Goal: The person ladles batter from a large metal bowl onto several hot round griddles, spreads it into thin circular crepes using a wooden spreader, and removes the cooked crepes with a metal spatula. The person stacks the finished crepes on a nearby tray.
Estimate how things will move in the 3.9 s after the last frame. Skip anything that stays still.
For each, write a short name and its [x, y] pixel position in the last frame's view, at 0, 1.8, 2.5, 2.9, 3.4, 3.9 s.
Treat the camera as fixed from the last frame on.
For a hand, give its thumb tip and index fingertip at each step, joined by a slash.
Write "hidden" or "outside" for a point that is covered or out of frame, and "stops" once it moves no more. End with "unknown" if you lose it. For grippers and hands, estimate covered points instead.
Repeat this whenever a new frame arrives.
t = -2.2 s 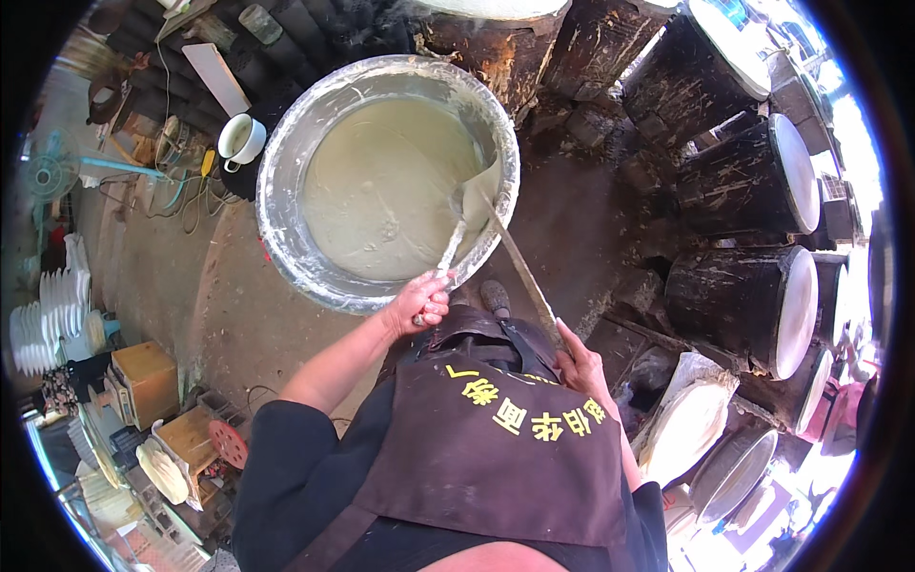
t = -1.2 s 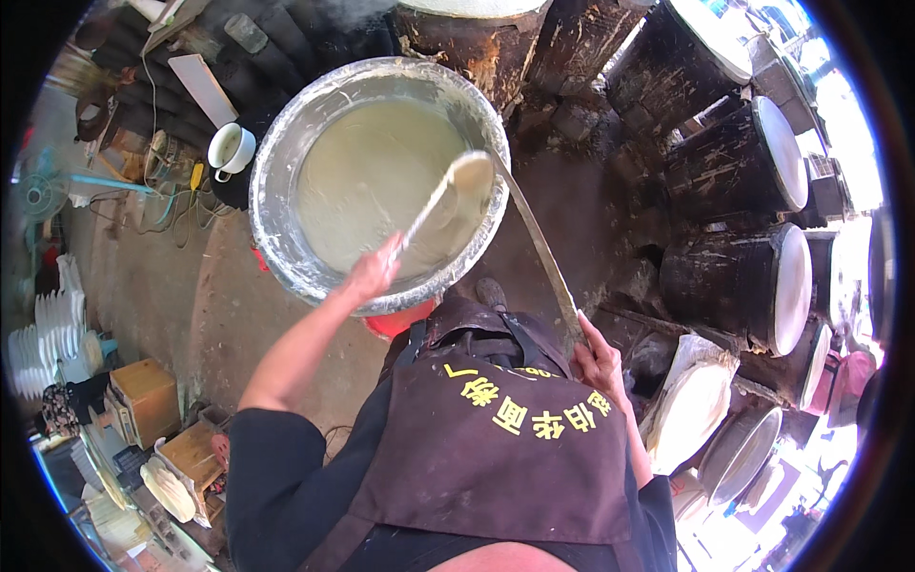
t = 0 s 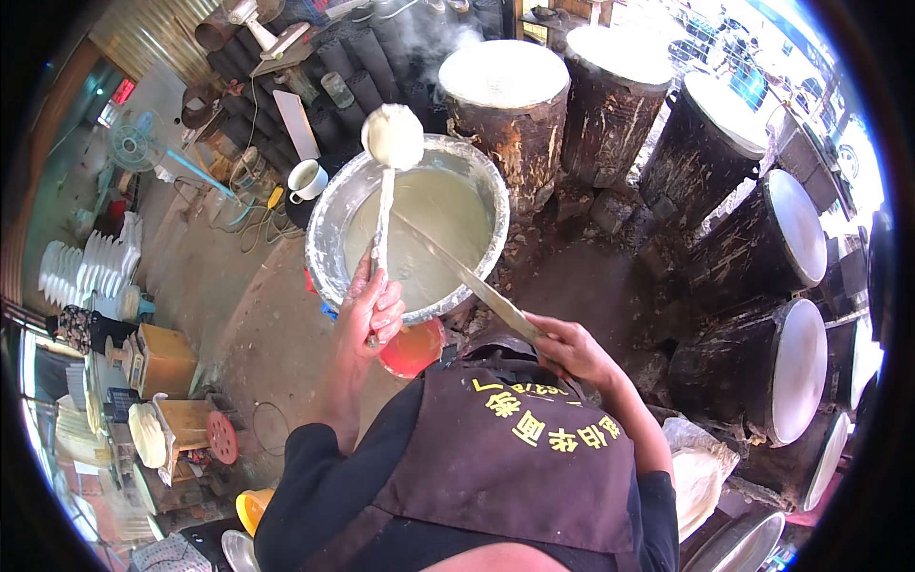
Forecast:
long-handled metal ladle: [386, 200] [805, 393] [845, 316] [823, 199] [823, 176] [806, 146]
long flat batter spreader: [469, 279] [770, 429] [787, 417] [771, 435] [789, 421] [799, 415]
left hand: [379, 274]/[378, 244] [787, 357]/[801, 372] [820, 280]/[828, 285] [793, 177]/[798, 186] [787, 155]/[793, 173] [771, 137]/[777, 149]
right hand: [541, 341]/[528, 312] [720, 431]/[741, 440] [748, 406]/[761, 414] [748, 411]/[753, 430] [764, 404]/[774, 414] [772, 400]/[782, 406]

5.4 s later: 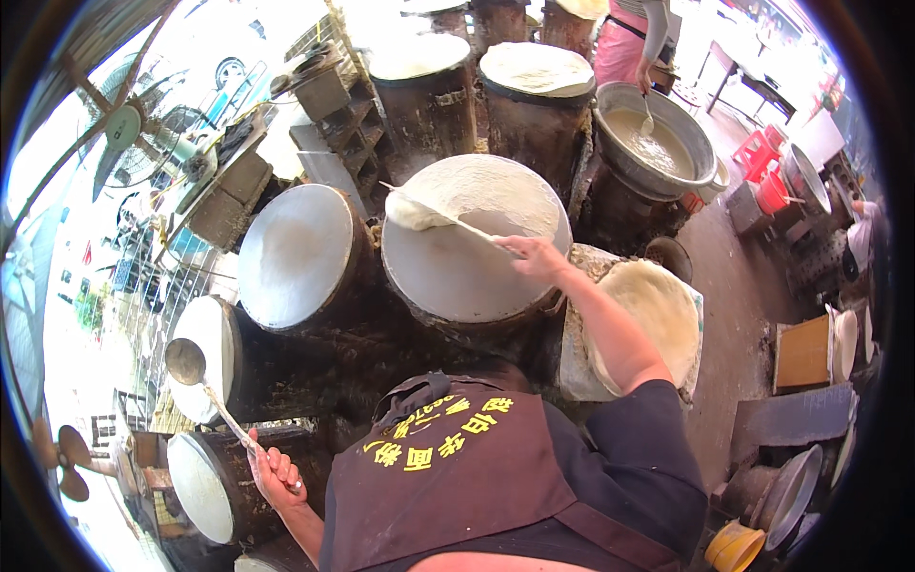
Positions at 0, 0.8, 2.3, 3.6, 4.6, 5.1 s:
long-handled metal ladle: [217, 403] [238, 430] [260, 399] [263, 371] [299, 351] [315, 352]
long flat batter spreader: [450, 219] [460, 238] [533, 248] [531, 287] [541, 236] [567, 239]
left hand: [255, 449]/[249, 430] [276, 472]/[271, 455] [289, 457]/[286, 437] [274, 442]/[279, 415] [309, 448]/[310, 417] [325, 455]/[325, 420]
right hand: [519, 255]/[501, 232] [536, 243]/[514, 234] [554, 329]/[548, 297] [549, 347]/[547, 321] [578, 279]/[573, 259] [558, 315]/[569, 284]

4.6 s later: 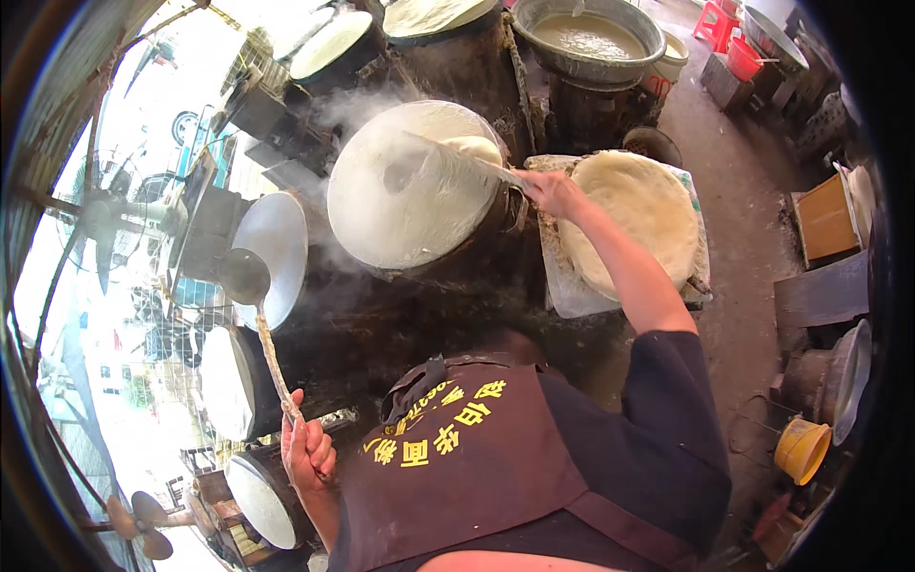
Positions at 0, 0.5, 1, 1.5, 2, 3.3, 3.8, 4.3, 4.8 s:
long-handled metal ladle: [266, 337] [275, 334] [296, 303] [319, 303] [342, 236] [258, 247] [147, 242] [179, 359] [183, 408]
long flat batter spreader: [472, 160] [493, 153] [445, 169] [421, 168] [441, 211] [331, 256] [296, 233] [280, 237] [274, 238]
left hand: [294, 422]/[294, 394] [303, 424]/[303, 394] [305, 407]/[313, 376] [311, 403]/[334, 376] [351, 282]/[356, 274] [270, 291]/[258, 270] [182, 283]/[161, 270] [200, 409]/[203, 394] [213, 459]/[217, 439]
right hand: [525, 189]/[515, 172] [513, 232]/[513, 197] [478, 222]/[469, 192] [473, 203]/[452, 183] [486, 261]/[480, 228] [386, 322]/[372, 293] [345, 278]/[331, 255] [316, 276]/[304, 254] [308, 257]/[294, 241]

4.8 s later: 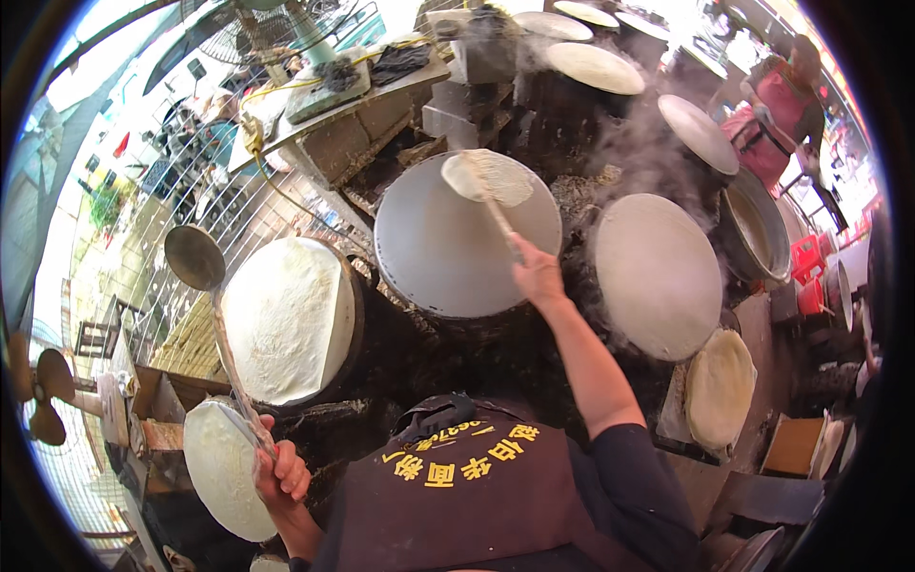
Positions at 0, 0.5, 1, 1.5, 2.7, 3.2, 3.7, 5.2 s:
long-handled metal ladle: [224, 340] [239, 344] [213, 354] [218, 365] [252, 397] [256, 407] [278, 404] [295, 382]
long flat batter spreader: [495, 210] [527, 176] [506, 177] [466, 186] [442, 202] [464, 242] [491, 261] [483, 327]
left hand: [254, 451]/[265, 417] [272, 459]/[281, 428] [247, 457]/[253, 427] [258, 465]/[262, 436] [315, 504]/[314, 470] [322, 513]/[322, 478] [339, 515]/[342, 479] [288, 492]/[312, 457]
right hand: [521, 262]/[518, 234] [540, 249]/[538, 219] [522, 233]/[519, 207] [504, 239]/[493, 213] [523, 226]/[503, 218] [543, 228]/[519, 225] [571, 238]/[557, 239] [519, 376]/[519, 351]

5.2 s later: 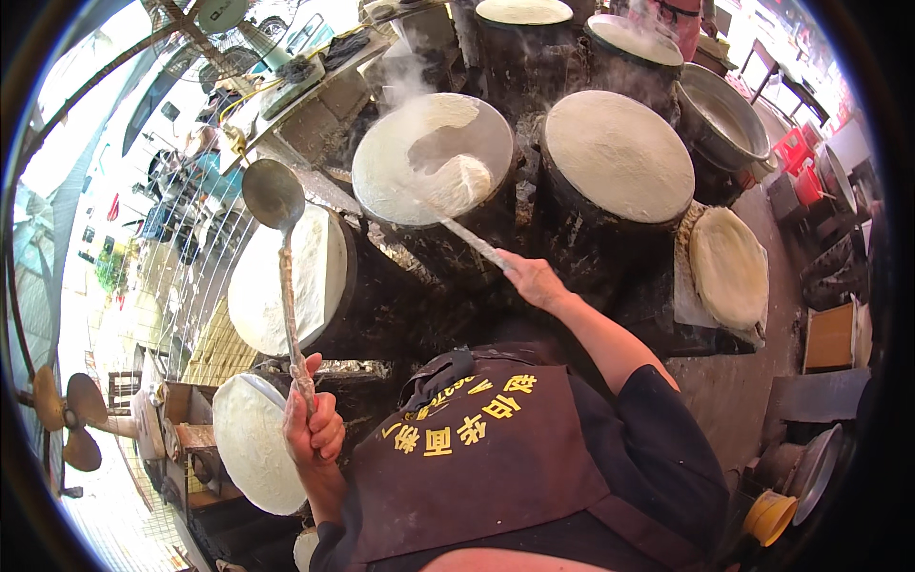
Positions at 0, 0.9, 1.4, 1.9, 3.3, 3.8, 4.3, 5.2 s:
long-handled metal ladle: [287, 279] [319, 249] [347, 207] [363, 190] [361, 188] [366, 195] [370, 209] [393, 247]
long flat batter spreader: [460, 232] [494, 159] [469, 154] [487, 153] [489, 147] [479, 191] [472, 175] [483, 178]
left hand: [288, 394]/[311, 360] [321, 366]/[342, 335] [338, 328]/[363, 301] [352, 297]/[375, 277] [340, 287]/[374, 261] [347, 292]/[380, 267] [362, 310]/[393, 285] [394, 313]/[411, 296]
right hand: [507, 271]/[501, 247] [527, 199]/[520, 179] [513, 186]/[505, 167] [510, 184]/[505, 160] [520, 193]/[504, 166] [519, 231]/[503, 205] [506, 203]/[491, 180] [557, 198]/[531, 181]

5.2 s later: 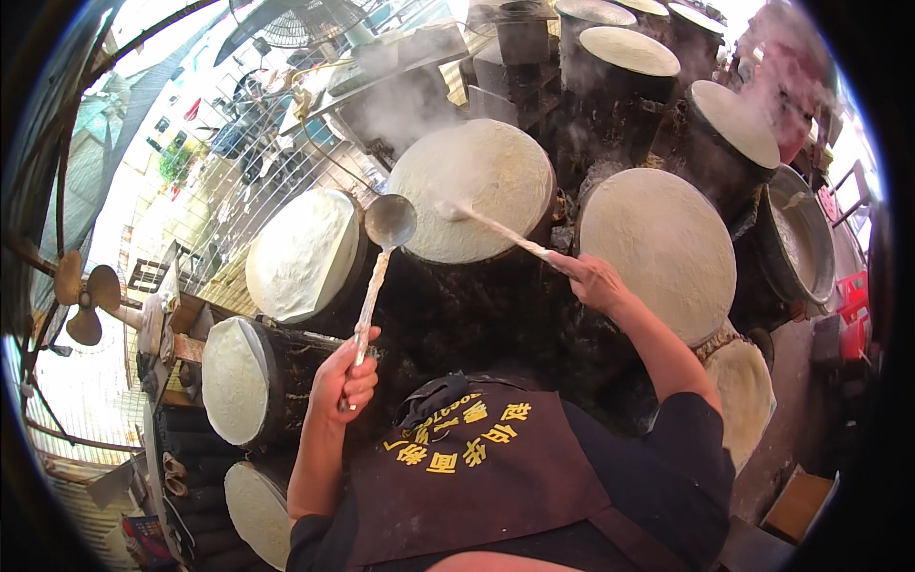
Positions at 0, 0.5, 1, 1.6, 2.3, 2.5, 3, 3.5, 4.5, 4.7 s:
long-handled metal ladle: [375, 283] [416, 241] [370, 278] [329, 352] [304, 404] [303, 400] [267, 406] [258, 417] [297, 404] [332, 391]
long flat batter spreader: [505, 232] [511, 276] [518, 282] [512, 265] [322, 367] [257, 452] [278, 476] [280, 485] [288, 478] [306, 469]
thin round cooked crepe: [302, 255] [302, 255] [302, 255] [302, 255] [302, 255] [302, 255] [301, 257] [296, 244] [478, 391] [567, 414]
left hand: [352, 341]/[375, 332] [431, 282]/[428, 278] [359, 328]/[379, 314] [313, 418]/[324, 397] [303, 450]/[314, 432] [298, 447]/[313, 433] [277, 465]/[280, 448] [273, 479]/[272, 459] [282, 472]/[294, 456] [299, 460]/[316, 445]
right hand: [572, 279]/[552, 252] [517, 347]/[523, 313] [533, 355]/[532, 323] [545, 345]/[541, 312] [387, 409]/[360, 383] [340, 451]/[312, 439] [336, 276]/[321, 273] [325, 231]/[327, 234] [502, 408]/[504, 409] [564, 411]/[563, 410]

